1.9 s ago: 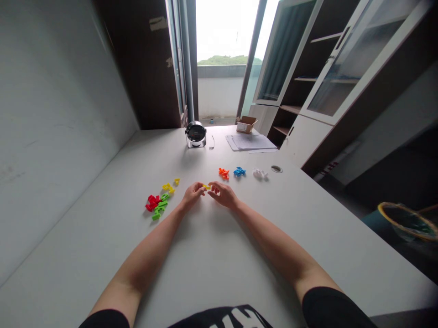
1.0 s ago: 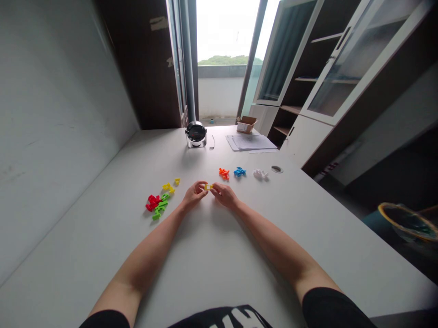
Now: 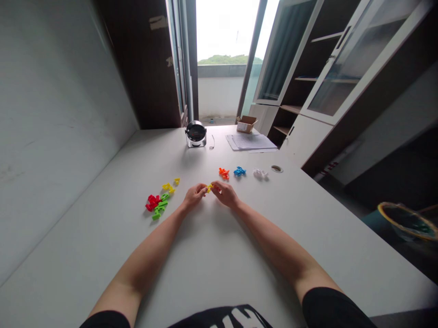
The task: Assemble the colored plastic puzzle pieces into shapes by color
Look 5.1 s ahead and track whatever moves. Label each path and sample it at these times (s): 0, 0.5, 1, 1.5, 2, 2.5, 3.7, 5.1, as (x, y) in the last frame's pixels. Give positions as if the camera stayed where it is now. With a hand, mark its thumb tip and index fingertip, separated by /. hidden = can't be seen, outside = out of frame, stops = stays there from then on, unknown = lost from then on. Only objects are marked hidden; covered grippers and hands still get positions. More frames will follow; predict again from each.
yellow plastic puzzle piece: (209, 188) (210, 189) (209, 190) (209, 188) (207, 190) (224, 188) (227, 189) (230, 186)
yellow plastic puzzle piece: (177, 181) (177, 181) (177, 181) (177, 181) (177, 181) hidden (205, 193) (217, 194)
left hand: (207, 189)/(208, 190) (210, 193)/(208, 187) (210, 195)/(209, 190) (205, 188)/(207, 191) (203, 186)/(204, 197) (188, 181)/(189, 183) (204, 197)/(209, 193) (216, 198)/(218, 195)
right hand: (212, 189)/(211, 187) (212, 189)/(213, 190) (213, 188)/(216, 194) (210, 191)/(211, 187) (209, 193)/(209, 189) (224, 190)/(227, 187) (230, 191)/(227, 190) (220, 195)/(219, 195)

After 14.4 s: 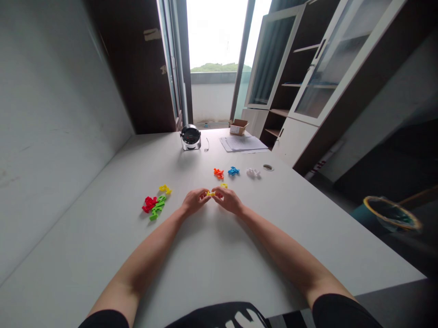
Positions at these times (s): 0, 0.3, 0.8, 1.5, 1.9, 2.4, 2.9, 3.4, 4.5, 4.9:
yellow plastic puzzle piece: (211, 194) (211, 194) (224, 182) (231, 184) (231, 184) (231, 185) (231, 186) (229, 186) stops
yellow plastic puzzle piece: (168, 191) (168, 191) (168, 191) (167, 190) (176, 190) (186, 190) (196, 191) (197, 189) (202, 189) (211, 193)
left hand: (211, 197)/(210, 195) (211, 197)/(211, 196) (205, 194)/(208, 191) (187, 186)/(188, 185) (190, 188)/(192, 184) (193, 191)/(194, 186) (193, 194)/(201, 188) (197, 192)/(200, 189) (201, 193)/(203, 191) (209, 193)/(210, 189)
right hand: (213, 197)/(212, 193) (213, 196)/(212, 195) (227, 185)/(227, 185) (233, 186)/(232, 185) (232, 185)/(232, 185) (231, 185)/(230, 184) (230, 185)/(227, 185) (234, 187)/(230, 184) (229, 185)/(225, 183) (216, 195)/(212, 190)

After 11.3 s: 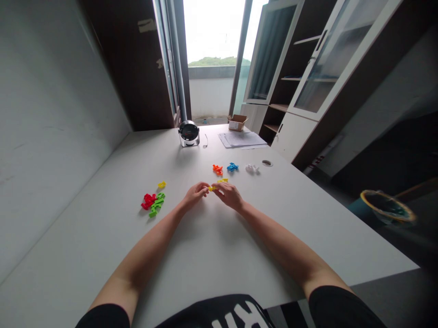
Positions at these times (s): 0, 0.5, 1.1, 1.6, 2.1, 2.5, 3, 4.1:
yellow plastic puzzle piece: (211, 189) (211, 191) (210, 189) (210, 190) (219, 184) (223, 185) stops
right hand: (214, 191)/(211, 188) (213, 191)/(213, 191) (214, 191)/(213, 186) (214, 191)/(212, 187) (223, 186)/(222, 184) (230, 187)/(229, 186) stops

